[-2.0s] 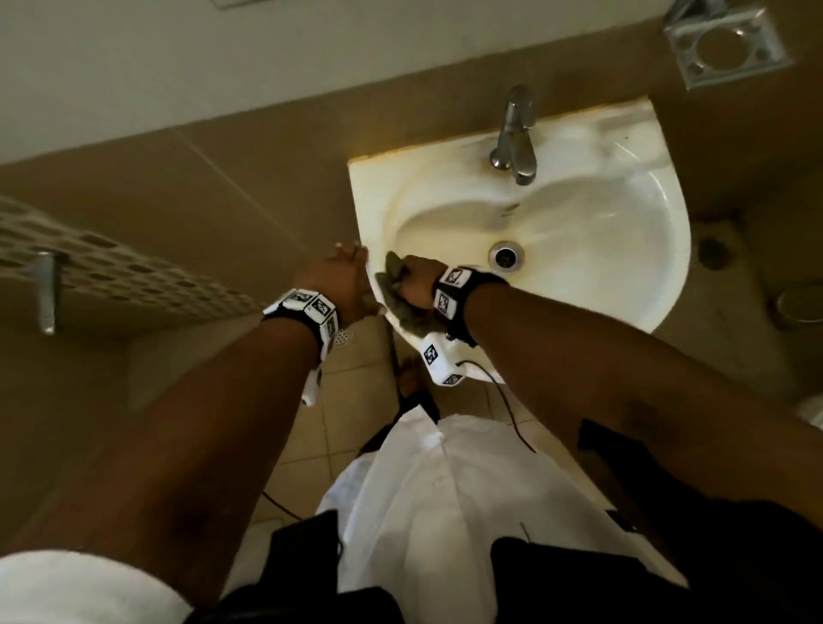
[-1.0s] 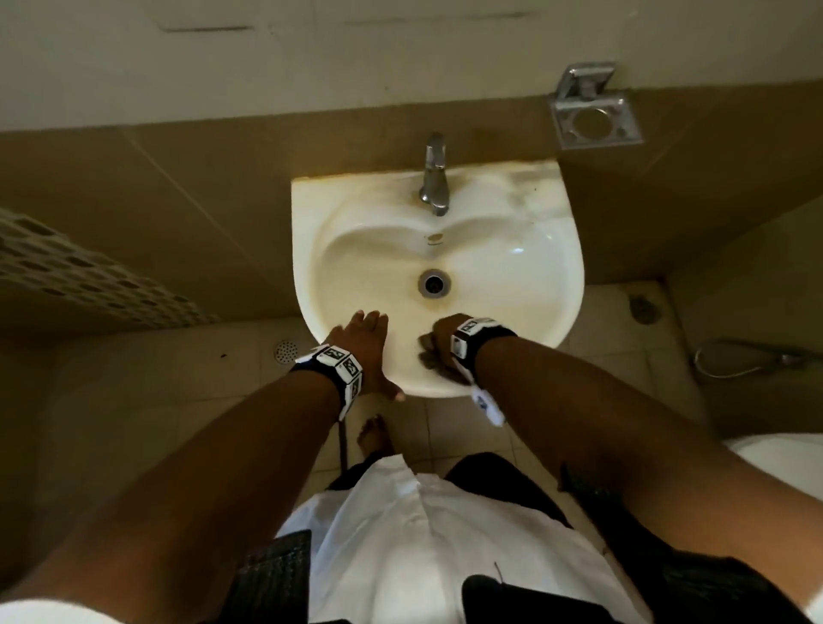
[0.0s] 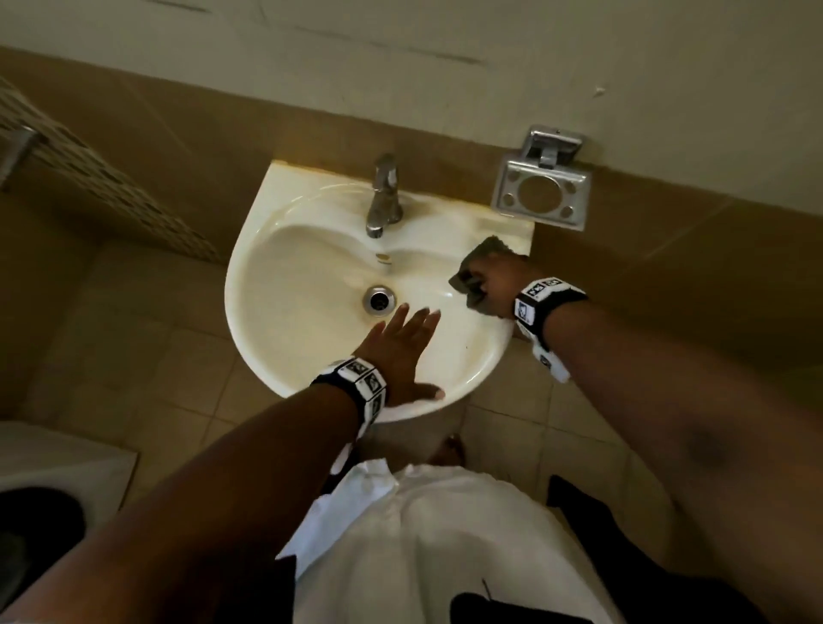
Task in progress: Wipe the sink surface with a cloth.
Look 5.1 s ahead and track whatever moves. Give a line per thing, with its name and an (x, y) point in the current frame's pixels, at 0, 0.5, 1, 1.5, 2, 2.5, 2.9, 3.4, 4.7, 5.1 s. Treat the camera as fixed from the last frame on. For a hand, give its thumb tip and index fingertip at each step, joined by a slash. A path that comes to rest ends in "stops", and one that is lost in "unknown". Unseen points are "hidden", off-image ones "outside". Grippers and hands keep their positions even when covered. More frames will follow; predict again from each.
dark olive cloth: (476, 269) (482, 257) (480, 243) (430, 224) (374, 233) (339, 216) (331, 200) (335, 212) (355, 384) (392, 376)
left hand: (442, 394)/(432, 310) (415, 304)/(406, 235) (406, 289)/(404, 227) (313, 253)/(302, 194) (283, 269)/(257, 207) (276, 277)/(256, 204) (275, 279)/(256, 204) (275, 281)/(256, 205) (315, 387)/(322, 343) (328, 398)/(345, 364)
right hand: (478, 299)/(476, 294) (479, 246)/(470, 241) (484, 227)/(474, 227) (419, 201)/(433, 213) (369, 221)/(374, 211) (328, 224)/(353, 207) (321, 196)/(323, 188) (329, 231)/(341, 208) (367, 395)/(379, 402) (405, 395)/(409, 392)

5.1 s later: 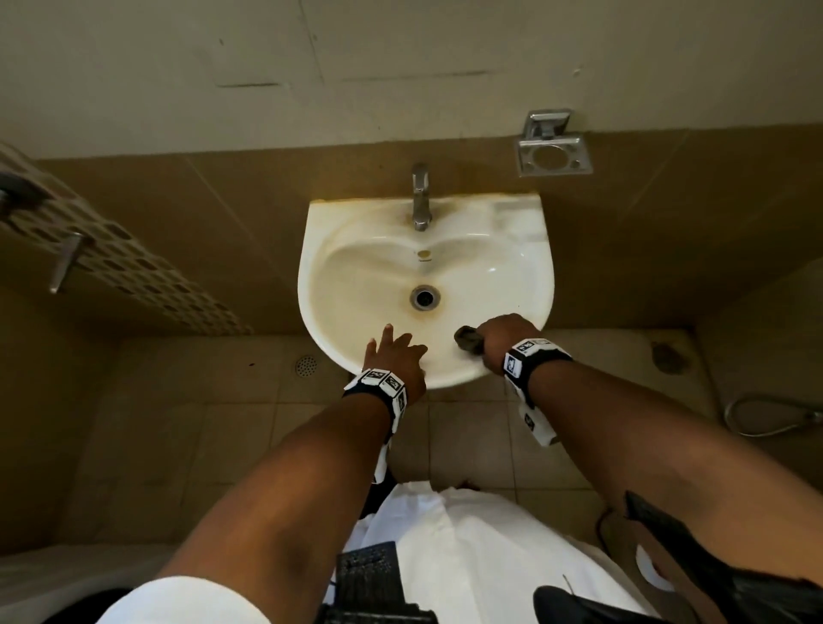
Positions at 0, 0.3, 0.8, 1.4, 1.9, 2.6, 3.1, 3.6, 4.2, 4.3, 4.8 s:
dark olive cloth: (468, 340) (461, 355) (401, 356) (400, 306) (472, 195) (447, 199) (452, 197) (562, 262) (555, 263) (555, 274) (556, 278)
left hand: (420, 372)/(423, 343) (419, 376)/(417, 365) (393, 350)/(389, 350) (393, 277)/(389, 265) (414, 227)/(411, 208) (408, 214)/(408, 184) (419, 217)/(413, 191) (520, 252)/(523, 224) (554, 259)/(531, 216) stops
right hand: (486, 350)/(486, 350) (470, 357)/(477, 354) (399, 364)/(400, 353) (402, 309)/(397, 303) (476, 205)/(472, 194) (444, 202)/(447, 189) (449, 199)/(444, 198) (561, 257)/(557, 249) (556, 247)/(546, 241) (557, 268)/(547, 261) (553, 272)/(548, 265)

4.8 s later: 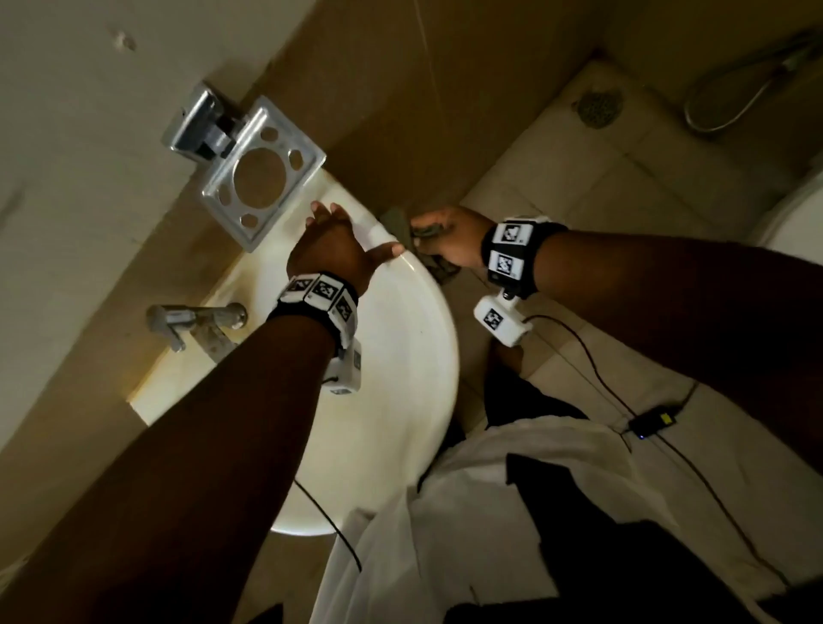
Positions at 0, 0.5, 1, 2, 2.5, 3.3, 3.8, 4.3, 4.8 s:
dark olive cloth: (422, 244) (459, 305) (459, 420) (420, 491) (238, 489) (223, 463) (301, 494) (339, 526) (390, 460)
left hand: (399, 244)/(330, 203) (431, 404)/(407, 321) (377, 479)/(401, 456) (293, 518)/(314, 510) (184, 451)/(213, 444) (187, 430)/(222, 437) (189, 450)/(220, 442) (208, 474)/(229, 455) (337, 532)/(344, 504)
right hand: (412, 245)/(402, 235) (455, 310)/(441, 295) (450, 424)/(453, 396) (410, 489)/(417, 483) (263, 494)/(264, 490) (218, 471)/(229, 447) (308, 516)/(323, 493) (342, 532)/(355, 511) (399, 483)/(387, 457)

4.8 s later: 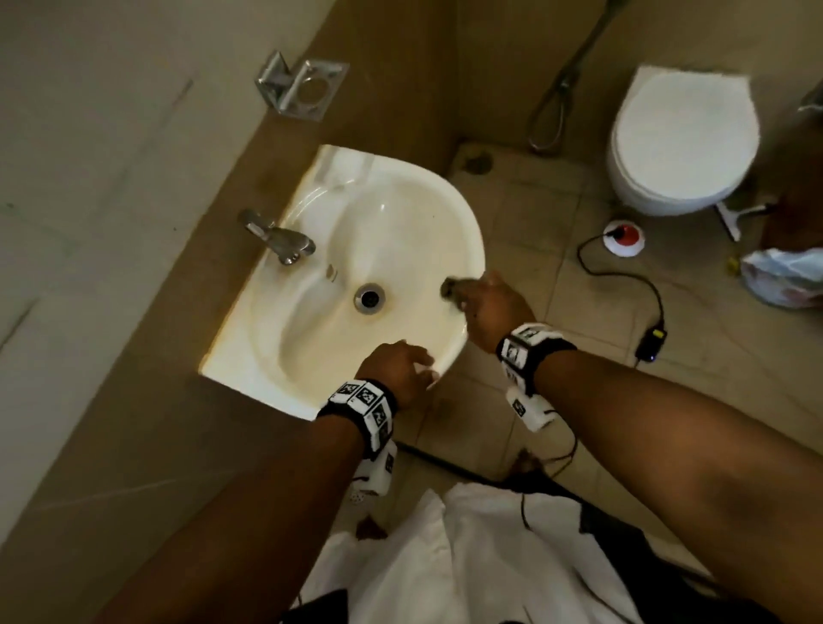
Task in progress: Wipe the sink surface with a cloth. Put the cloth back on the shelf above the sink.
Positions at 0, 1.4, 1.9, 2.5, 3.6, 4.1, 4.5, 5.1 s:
dark olive cloth: (453, 291) (374, 215) (405, 223) (393, 376) (299, 204) (287, 190) (297, 180) (281, 161)
left hand: (436, 372)/(431, 360) (366, 372)/(308, 375) (370, 371)/(319, 383) (331, 381)/(308, 378) (291, 174)/(276, 187) (266, 182)/(267, 182) (312, 181)/(269, 144) (285, 185)/(263, 149)
right hand: (468, 307)/(449, 294) (383, 200)/(378, 206) (414, 205)/(401, 217) (377, 379)/(366, 383) (263, 154)/(263, 137) (295, 172)/(267, 173) (273, 169)/(248, 171) (294, 149)/(260, 134)

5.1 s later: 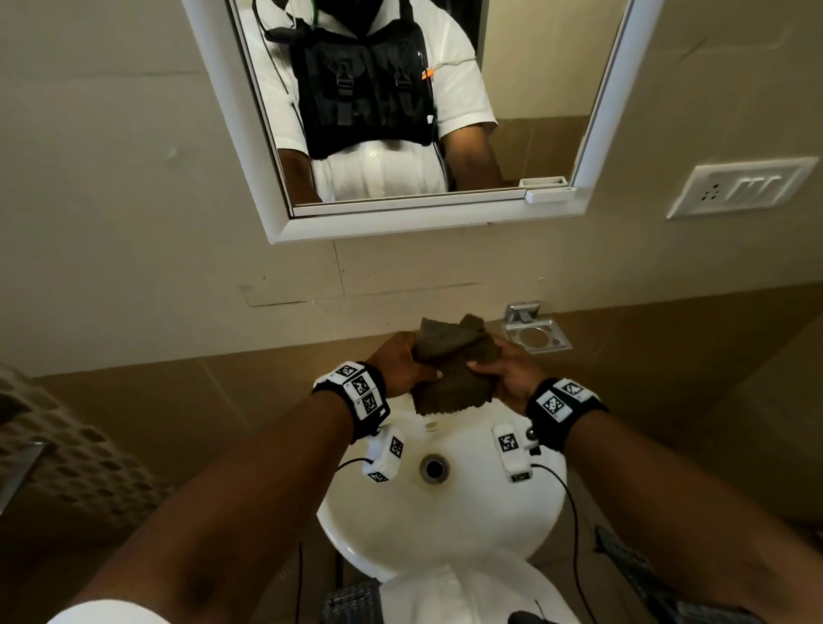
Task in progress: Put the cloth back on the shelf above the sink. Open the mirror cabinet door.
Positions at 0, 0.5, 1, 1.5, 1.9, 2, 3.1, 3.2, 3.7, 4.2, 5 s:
dark olive cloth: (453, 364) (475, 365) (539, 330) (540, 339) (543, 340) (543, 340) (543, 340) (543, 340) (543, 340) (543, 340) hidden
mirrored cabinet door: (428, 100) (428, 100) (428, 100) (428, 100) (428, 100) (428, 100) outside outside outside outside hidden
left hand: (441, 375)/(453, 349) (432, 354)/(453, 347) (512, 328)/(517, 323) (549, 366)/(533, 332) (579, 264)/(567, 264) (588, 229)/(576, 225) unknown
right hand: (468, 365)/(463, 339) (512, 350)/(494, 335) (553, 330)/(563, 310) (544, 350)/(540, 331) (581, 253)/(579, 266) (592, 220)/(591, 227) unknown

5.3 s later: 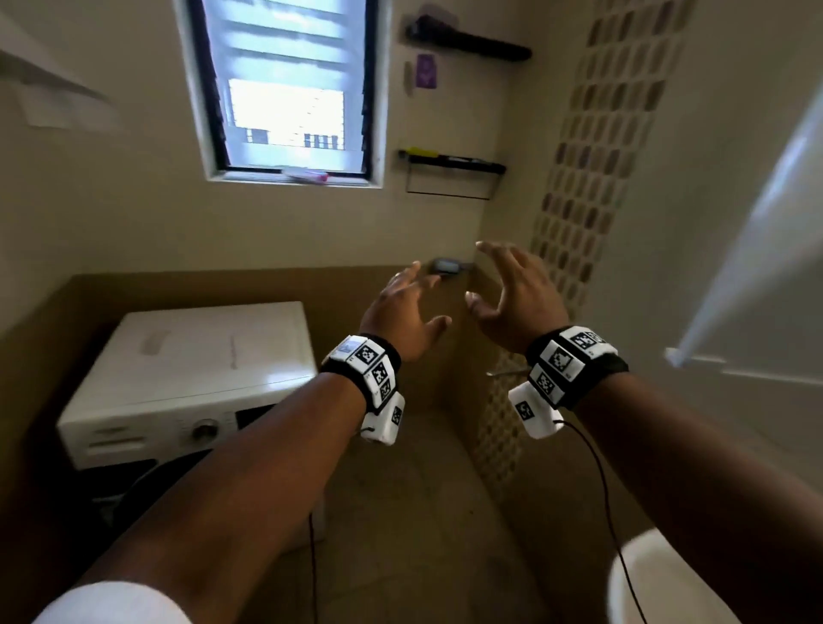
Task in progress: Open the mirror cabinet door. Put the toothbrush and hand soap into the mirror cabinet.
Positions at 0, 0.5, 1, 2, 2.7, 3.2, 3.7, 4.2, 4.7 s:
pink-purple toothbrush: (233, 350) (233, 350) (233, 350) (235, 337) (318, 333) (424, 297) (587, 216) outside outside
clear hand soap bottle with pink pump: (154, 342) (154, 342) (154, 342) (162, 333) (291, 326) (405, 296) (549, 264) (813, 158) outside
left hand: (448, 320)/(436, 278) (276, 336)/(275, 340) (236, 334)/(227, 352) (174, 342)/(152, 336) (296, 337)/(290, 331) (415, 309)/(407, 306) (561, 286)/(552, 274) outside/(803, 155) (820, 191)/outside
right hand: (472, 298)/(485, 247) (281, 329)/(284, 294) (241, 324)/(236, 302) (239, 358)/(241, 349) (332, 341)/(321, 338) (434, 285)/(426, 295) (573, 213)/(598, 187) outside outside

